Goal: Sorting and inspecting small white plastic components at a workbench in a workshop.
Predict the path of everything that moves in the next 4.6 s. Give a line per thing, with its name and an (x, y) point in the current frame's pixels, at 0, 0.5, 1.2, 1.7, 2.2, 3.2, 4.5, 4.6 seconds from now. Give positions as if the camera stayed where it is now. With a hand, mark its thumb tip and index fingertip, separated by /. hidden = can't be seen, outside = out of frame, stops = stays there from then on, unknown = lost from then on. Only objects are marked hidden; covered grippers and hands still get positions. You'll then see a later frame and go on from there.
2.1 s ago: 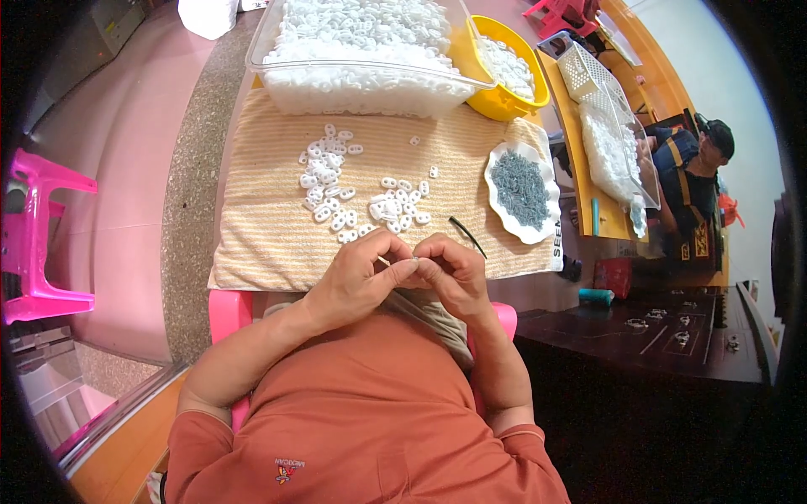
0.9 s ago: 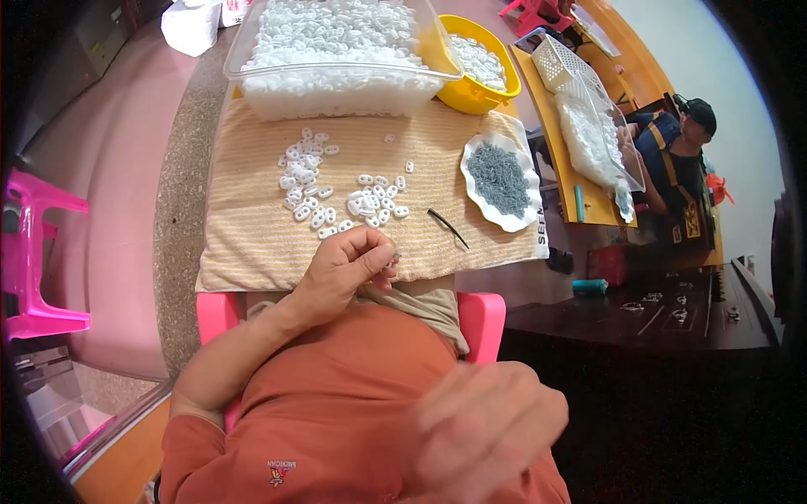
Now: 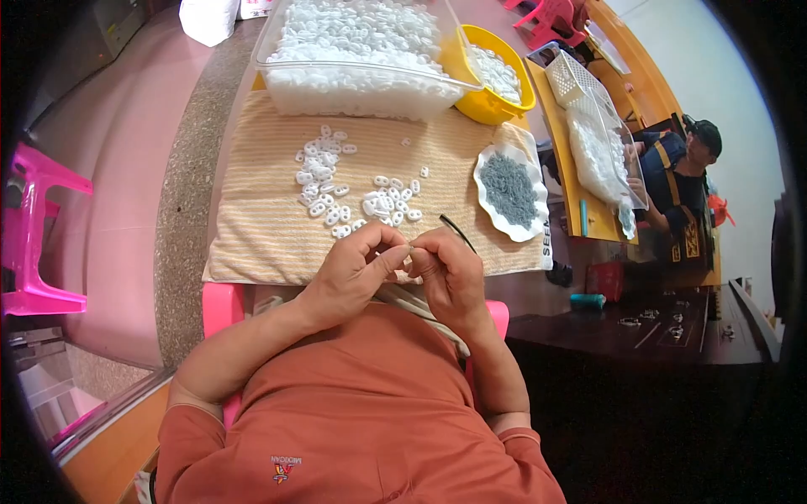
left hand: (405, 252)/(406, 253) (405, 257)/(402, 253) (405, 264)/(402, 257) (408, 261)/(402, 259) (407, 256)/(402, 261) (436, 185)/(431, 179) (431, 258)/(427, 257) (431, 258)/(427, 257)
right hand: (415, 254)/(417, 250) (418, 250)/(413, 257) (421, 253)/(414, 259) (422, 250)/(414, 253) (418, 256)/(411, 256) (482, 236)/(472, 240) (447, 255)/(437, 256) (447, 254)/(436, 257)

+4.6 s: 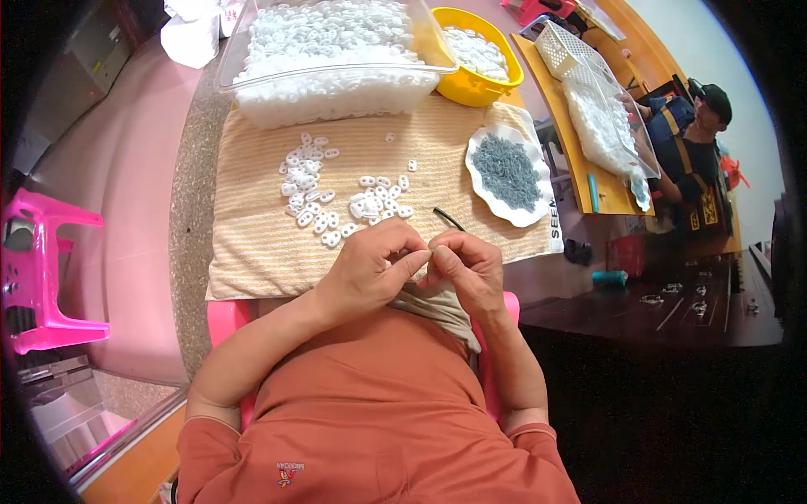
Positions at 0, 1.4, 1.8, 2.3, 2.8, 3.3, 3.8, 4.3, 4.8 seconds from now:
left hand: (423, 256)/(419, 255) (419, 261)/(415, 258) (418, 260)/(415, 260) (418, 263)/(417, 261) (417, 254)/(418, 263) (407, 236)/(409, 243) (411, 240)/(413, 248) (415, 248)/(419, 257) (409, 246)/(411, 238)
right hand: (439, 250)/(429, 254) (434, 261)/(434, 253) (435, 262)/(432, 254) (434, 263)/(432, 255) (428, 260)/(441, 250) (448, 217)/(456, 212) (436, 229)/(432, 220) (427, 249)/(425, 249) (434, 242)/(429, 243)

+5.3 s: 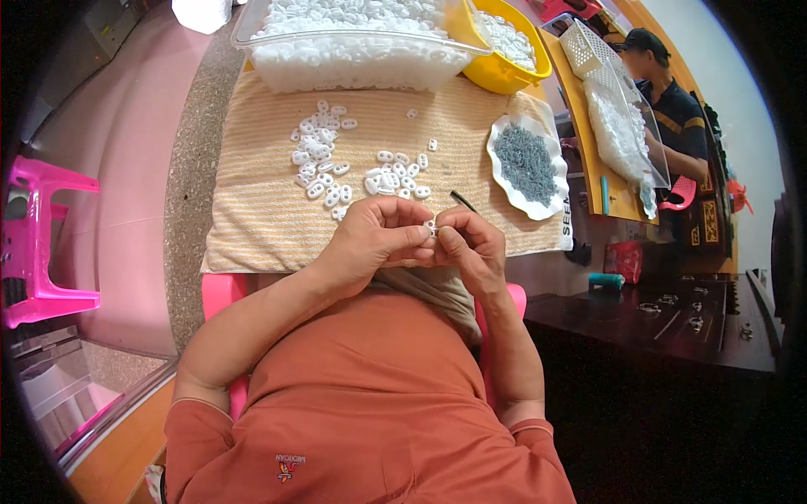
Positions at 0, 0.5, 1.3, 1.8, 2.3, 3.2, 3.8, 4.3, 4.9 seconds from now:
small white plastic insert: (431, 228) (430, 230) (428, 231) (429, 229) (411, 200) (407, 193) (413, 204) (416, 208) (417, 210)
white oval two-hole plastic shell: (422, 192) (422, 192) (422, 192) (422, 192) (422, 192) (433, 204) (422, 211) (426, 212) (436, 209)
left hand: (424, 230)/(428, 218) (424, 231)/(429, 222) (425, 233)/(428, 223) (422, 229)/(427, 219) (404, 200)/(407, 194) (399, 194)/(402, 187) (406, 203)/(410, 196) (408, 206)/(410, 198) (409, 211)/(411, 202)
right hand: (443, 231)/(439, 234) (442, 231)/(437, 237) (438, 233)/(434, 236) (443, 230)/(435, 231) (447, 216)/(443, 209) (439, 205)/(433, 194) (428, 219)/(421, 201) (429, 221)/(424, 202) (438, 219)/(434, 200)

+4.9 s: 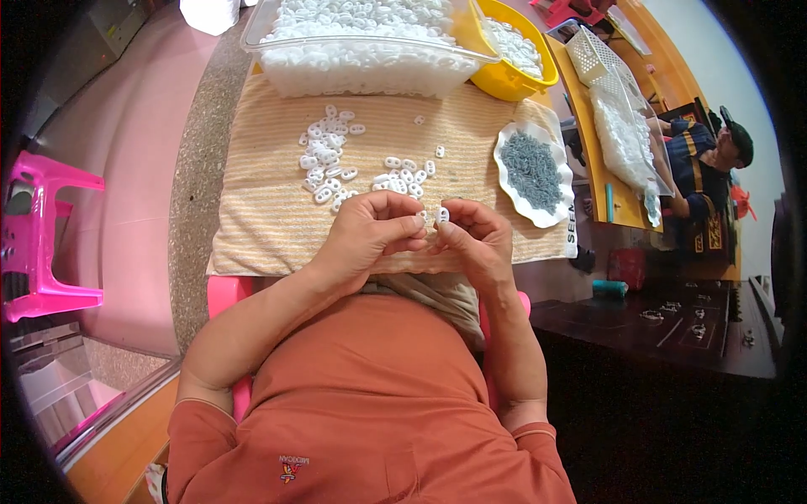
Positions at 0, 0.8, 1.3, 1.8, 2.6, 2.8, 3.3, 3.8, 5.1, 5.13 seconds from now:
small white plastic insert: (424, 217) (426, 223) (426, 223) (430, 223) (432, 226) (433, 227) (435, 234) hidden hidden hidden
white oval two-hole plastic shell: (443, 215) (434, 221) (433, 223) (436, 223) (439, 226) (440, 228) (440, 234) hidden hidden hidden
left hand: (416, 217)/(418, 209) (420, 223)/(421, 216) (420, 224)/(424, 217) (423, 223)/(431, 216) (426, 221)/(432, 219) (427, 223)/(431, 221) (429, 231)/(430, 230) (432, 236)/(433, 241) stops
right hand: (444, 226)/(441, 207) (438, 231)/(435, 210) (436, 232)/(431, 214) (438, 232)/(431, 218) (440, 237)/(436, 217) (440, 240)/(438, 221) (438, 246)/(436, 229) (437, 251)/(435, 231) (592, 82)/(595, 74) (594, 77)/(598, 68)

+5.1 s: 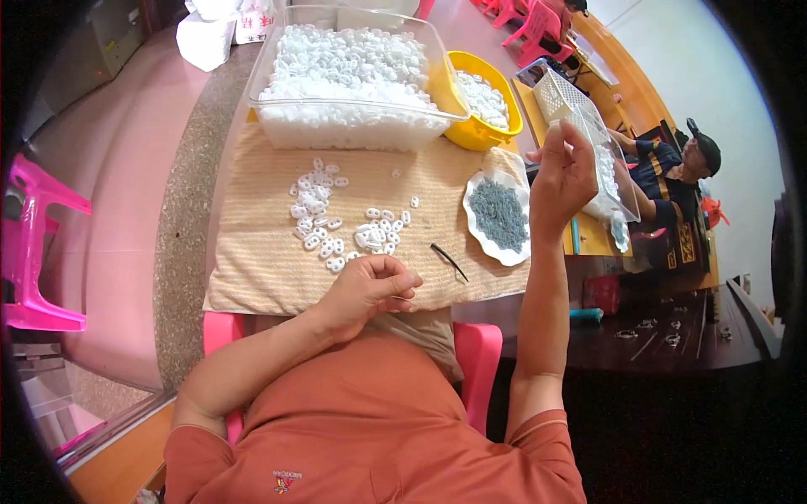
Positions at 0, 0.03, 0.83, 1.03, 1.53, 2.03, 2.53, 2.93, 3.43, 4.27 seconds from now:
small white plastic insert: (415, 202) (415, 202) (415, 202) (415, 202) (414, 204) (400, 258) hidden hidden hidden (407, 265)
left hand: (412, 276)/(410, 281) (411, 276)/(410, 281) (411, 277)/(407, 282) (412, 276)/(407, 282) (412, 277)/(407, 280) (402, 260)/(403, 259) (403, 265)/(401, 266) (405, 270)/(401, 269) (404, 266)/(398, 263) (403, 268)/(406, 260)
right hand: (549, 132)/(552, 123) (551, 127)/(555, 118) (434, 224)/(435, 210) (432, 219)/(432, 206) (423, 202)/(420, 197) (407, 261)/(403, 253) (438, 227)/(439, 214) (434, 227)/(434, 223) (436, 240)/(434, 231) (423, 260)/(415, 257)

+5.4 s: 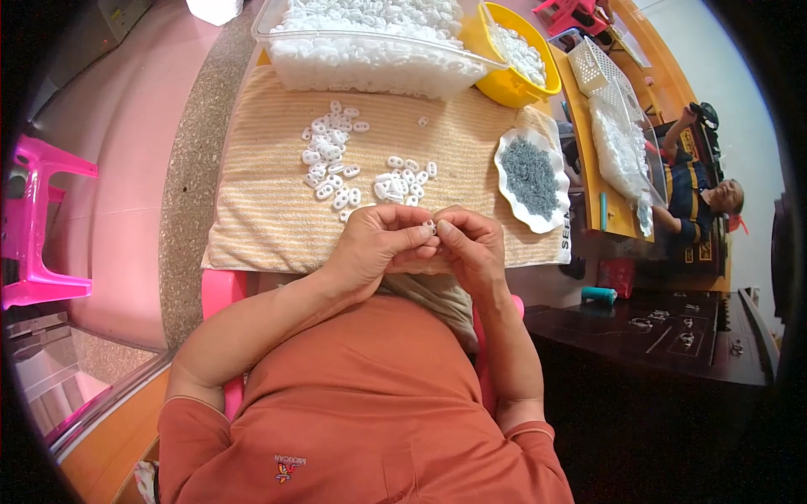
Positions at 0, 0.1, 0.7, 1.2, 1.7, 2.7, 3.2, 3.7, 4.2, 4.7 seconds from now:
white oval two-hole plastic shell: (431, 169) (431, 169) (431, 169) (431, 169) (431, 169) hidden hidden hidden (446, 192) (444, 221)
right hand: (443, 225)/(434, 223) (440, 227)/(435, 225) (438, 226)/(432, 224) (441, 224)/(435, 223) (453, 184)/(453, 172) (443, 183)/(439, 173) (446, 189)/(441, 178) (451, 186)/(447, 177) (451, 199)/(449, 183) (448, 228)/(444, 211)

